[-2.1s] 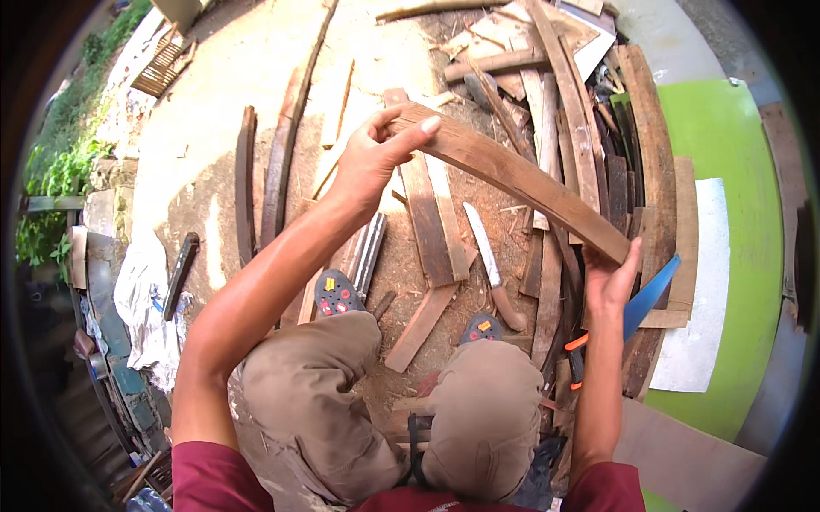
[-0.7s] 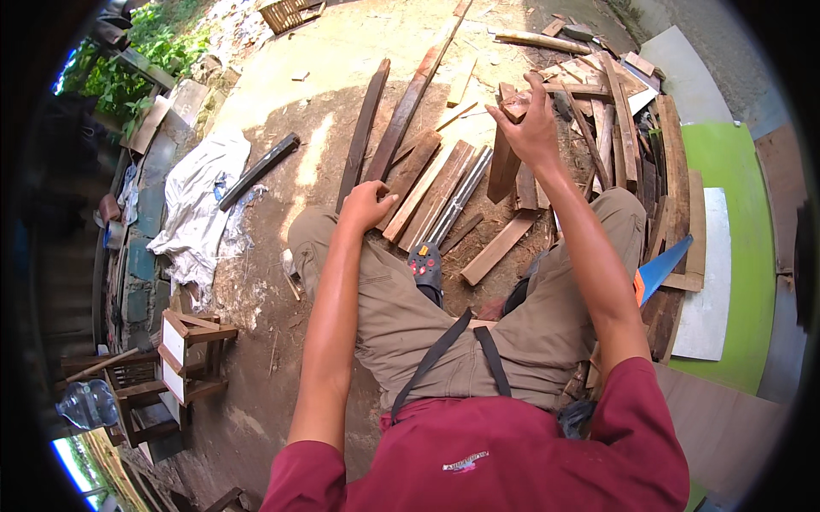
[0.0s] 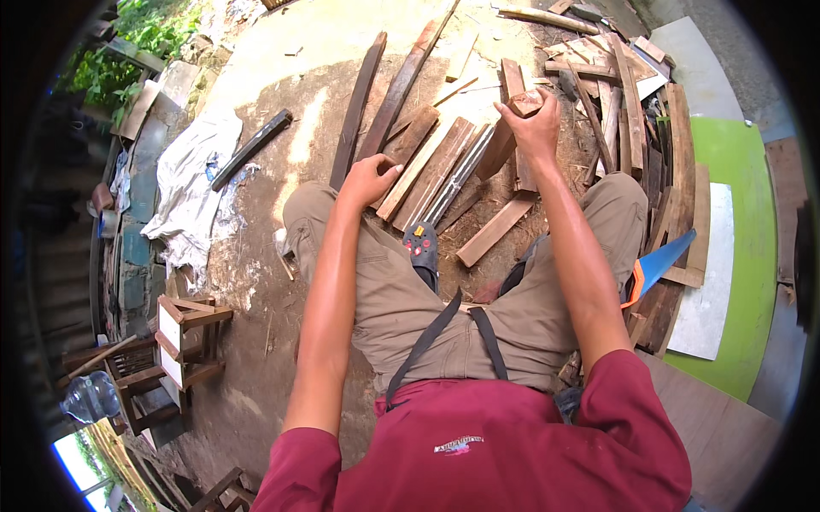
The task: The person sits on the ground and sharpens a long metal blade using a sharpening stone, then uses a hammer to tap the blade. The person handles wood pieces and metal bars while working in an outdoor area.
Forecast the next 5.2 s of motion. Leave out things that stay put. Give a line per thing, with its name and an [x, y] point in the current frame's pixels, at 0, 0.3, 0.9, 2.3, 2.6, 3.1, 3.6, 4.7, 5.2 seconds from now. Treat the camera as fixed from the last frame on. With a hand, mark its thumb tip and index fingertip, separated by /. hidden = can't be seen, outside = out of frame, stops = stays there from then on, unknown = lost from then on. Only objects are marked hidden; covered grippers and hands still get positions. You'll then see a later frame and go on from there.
short brown wooden plank: [505, 138] [501, 158] [476, 191] [492, 171] stops
claw hammer with wooden handle: hidden hidden hidden [371, 268] [369, 265] [389, 233] [460, 213] [453, 218] [444, 218]
long dark wooden beam with white stripe: [350, 128] [350, 128] [350, 128] [350, 128] [350, 128] [350, 128] [350, 128] [358, 165] [351, 156]
left hand: [401, 169]/[392, 164] [411, 165]/[401, 162] [435, 149]/[430, 143] [386, 259]/[388, 269] [378, 255]/[376, 255] [399, 261]/[405, 261] [344, 278]/[323, 275] [337, 281]/[324, 298] [315, 281]/[296, 283]
right hand: [496, 105]/[540, 91] [508, 107]/[547, 102] [492, 132]/[510, 127] [431, 208]/[430, 217] [416, 203]/[414, 211] [376, 222]/[385, 234] [447, 194]/[451, 204] [437, 200]/[440, 207] [428, 200]/[432, 207]

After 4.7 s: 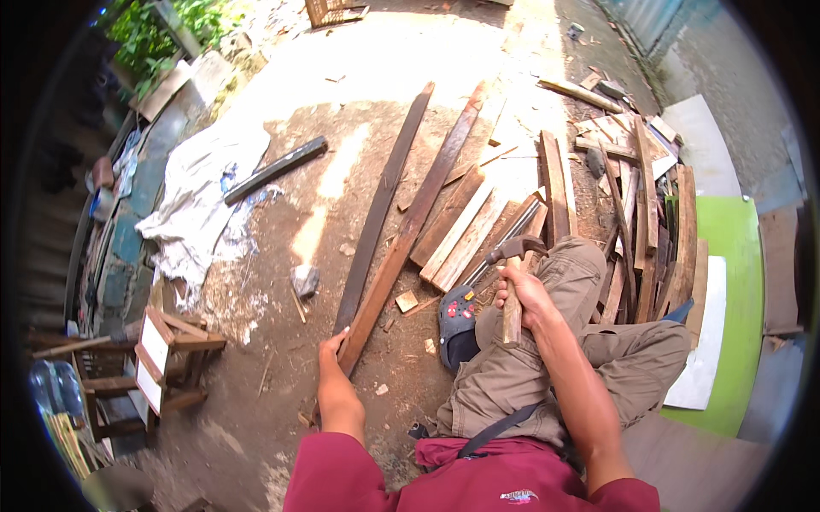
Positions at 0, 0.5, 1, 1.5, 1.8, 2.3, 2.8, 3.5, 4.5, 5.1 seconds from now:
claw hammer with wooden handle: [512, 287] [504, 285] [491, 281] [471, 245] [454, 242] [525, 243] [558, 275] [633, 319] [592, 324] [596, 319]
long dark wooden beam with white stripe: [379, 211] [383, 200] [357, 188] [475, 155] [496, 149] [489, 190] [514, 214] [521, 223] [505, 222] [501, 220]
left hand: [349, 329]/[330, 345] [329, 327]/[308, 325] [273, 288]/[260, 279] [393, 252]/[409, 243] [491, 263]/[502, 252] [512, 282]/[518, 253] [515, 202]/[515, 219] [540, 229]/[537, 233] [525, 247]/[512, 240] [505, 226]/[504, 235]
right hand: [500, 267]/[501, 274] [491, 265]/[493, 273] [480, 260]/[480, 268] [465, 203]/[446, 223] [468, 180]/[427, 207] [513, 194]/[502, 205] [544, 250]/[530, 258] [628, 329]/[631, 297] [606, 337]/[593, 325] [620, 340]/[588, 315]

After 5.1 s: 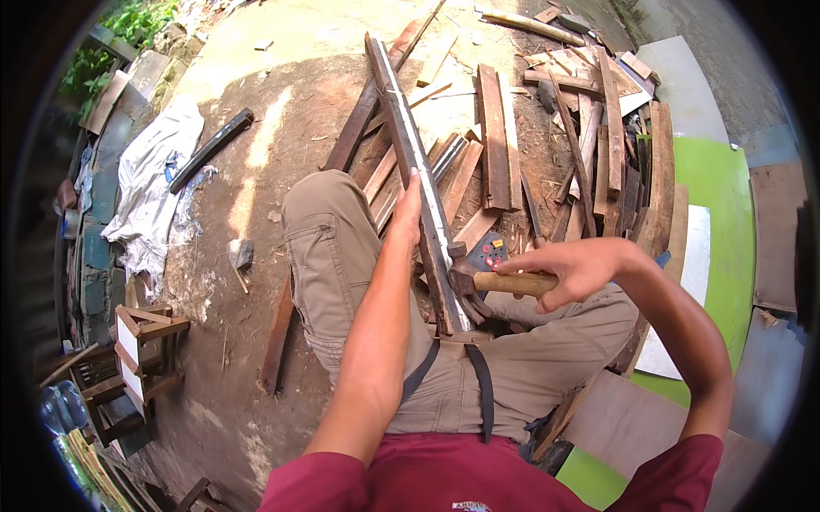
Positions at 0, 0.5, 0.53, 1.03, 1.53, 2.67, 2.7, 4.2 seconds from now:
claw hammer with wooden handle: [507, 283] [487, 284] [483, 284] [502, 275] [464, 295] [500, 286] [497, 288] [474, 305]
left hand: [415, 173]/[423, 182] [395, 179]/[425, 193] [394, 180]/[425, 193] [402, 179]/[436, 193] [400, 188]/[435, 211] [397, 183]/[426, 199] [401, 183]/[426, 199] [410, 180]/[431, 200]
right hand: [538, 312]/[500, 277] [504, 272]/[504, 295] [491, 273]/[498, 298] [516, 249]/[521, 281] [460, 301]/[470, 312] [536, 278]/[533, 297] [529, 284]/[527, 301] [562, 246]/[527, 289]

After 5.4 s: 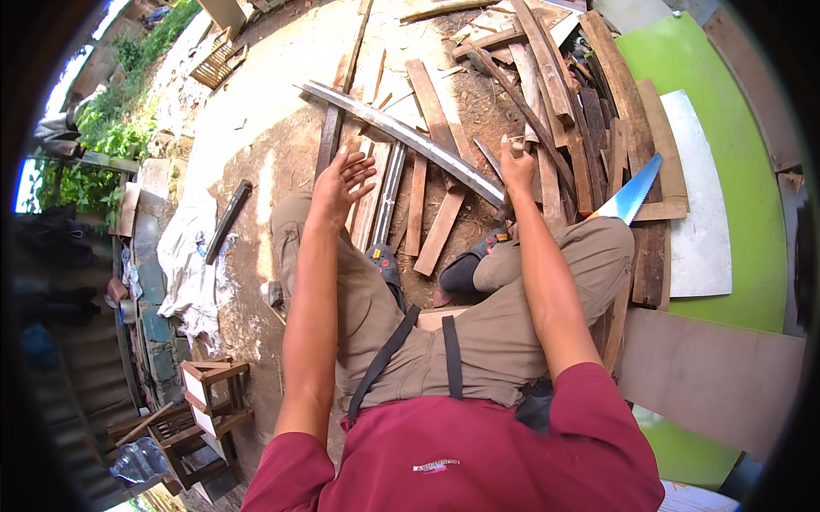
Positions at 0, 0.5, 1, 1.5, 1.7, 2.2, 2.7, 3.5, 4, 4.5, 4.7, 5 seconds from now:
claw hammer with wooden handle: [515, 173] [508, 168] [506, 186] [519, 182] [520, 177] [512, 176] [486, 235] [472, 140] [453, 132] [465, 147] [470, 158] [470, 158]
long dark wooden beam with white stripe: [407, 134] [407, 136] [412, 134] [410, 138] [411, 136] [401, 129] [406, 162] [362, 195] [347, 202] [353, 198] stops
left hand: [345, 149]/[364, 154] [406, 76]/[423, 92] [502, 150]/[482, 136] [406, 109]/[404, 105] [346, 110]/[350, 107] [359, 130]/[372, 142] [392, 163]/[417, 158] [354, 197]/[374, 183] [397, 181]/[403, 190] [443, 189]/[445, 196] [454, 216]/[448, 220] [451, 199]/[439, 193]
right hand: [502, 138]/[505, 156] [497, 143]/[499, 153] [491, 147]/[494, 178] [507, 149]/[508, 165] [510, 148]/[509, 162] [500, 146]/[504, 165] [496, 197]/[498, 221] [463, 115]/[472, 131] [440, 93]/[443, 107] [455, 107]/[458, 124] [463, 113]/[467, 136] [473, 118]/[471, 144]

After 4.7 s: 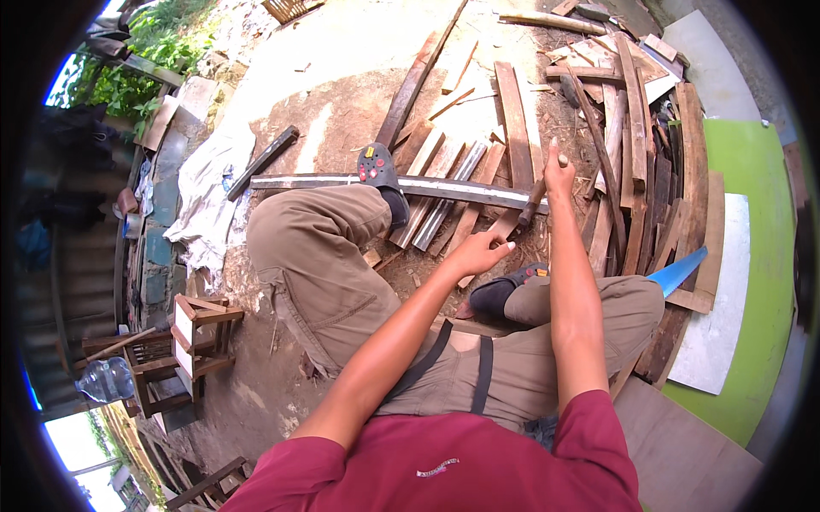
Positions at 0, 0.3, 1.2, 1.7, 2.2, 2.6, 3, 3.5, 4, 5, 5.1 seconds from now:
claw hammer with wooden handle: [541, 187] [542, 188] [544, 188] [543, 195] [539, 199] [553, 185] [556, 180] [559, 187] [542, 171] [557, 183] [587, 188]
left hand: [514, 244]/[504, 243] [511, 222]/[500, 211] [503, 179]/[498, 183] stops
right hand: [550, 142]/[544, 164] [560, 151]/[548, 175] [562, 171]/[558, 182] [563, 190]/[559, 201] [561, 190]/[559, 206] [562, 151]/[559, 167] [549, 146]/[549, 157] [543, 148]/[559, 161] [526, 159]/[538, 173] [564, 191]/[578, 198] [597, 191]/[609, 202]

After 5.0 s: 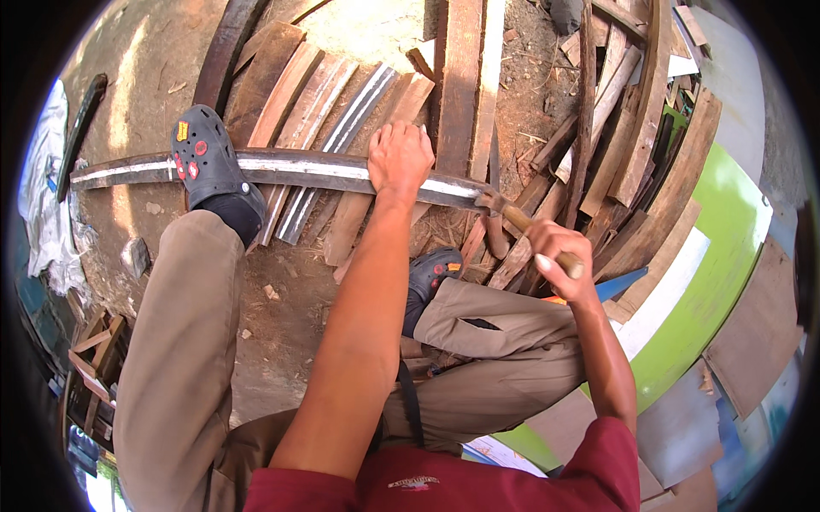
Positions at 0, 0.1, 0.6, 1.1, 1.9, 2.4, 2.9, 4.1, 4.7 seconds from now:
claw hammer with wooden handle: [527, 225] [570, 258] [522, 310] [497, 329] [503, 314] [474, 297] [296, 154] [520, 321] [424, 292]
left hand: [423, 133]/[412, 135] [421, 131]/[408, 133] [435, 165]/[428, 157] [435, 264]/[435, 259] [298, 245]/[259, 193] [219, 373]/[159, 270] [111, 317]/[93, 197] unknown
right hand: [536, 261]/[551, 269] [585, 287]/[590, 295] [560, 315]/[552, 327] [534, 334]/[530, 335] [522, 292]/[508, 307] [486, 274]/[475, 281] [228, 129]/[286, 131] [595, 332]/[563, 333] [421, 237]/[418, 262]

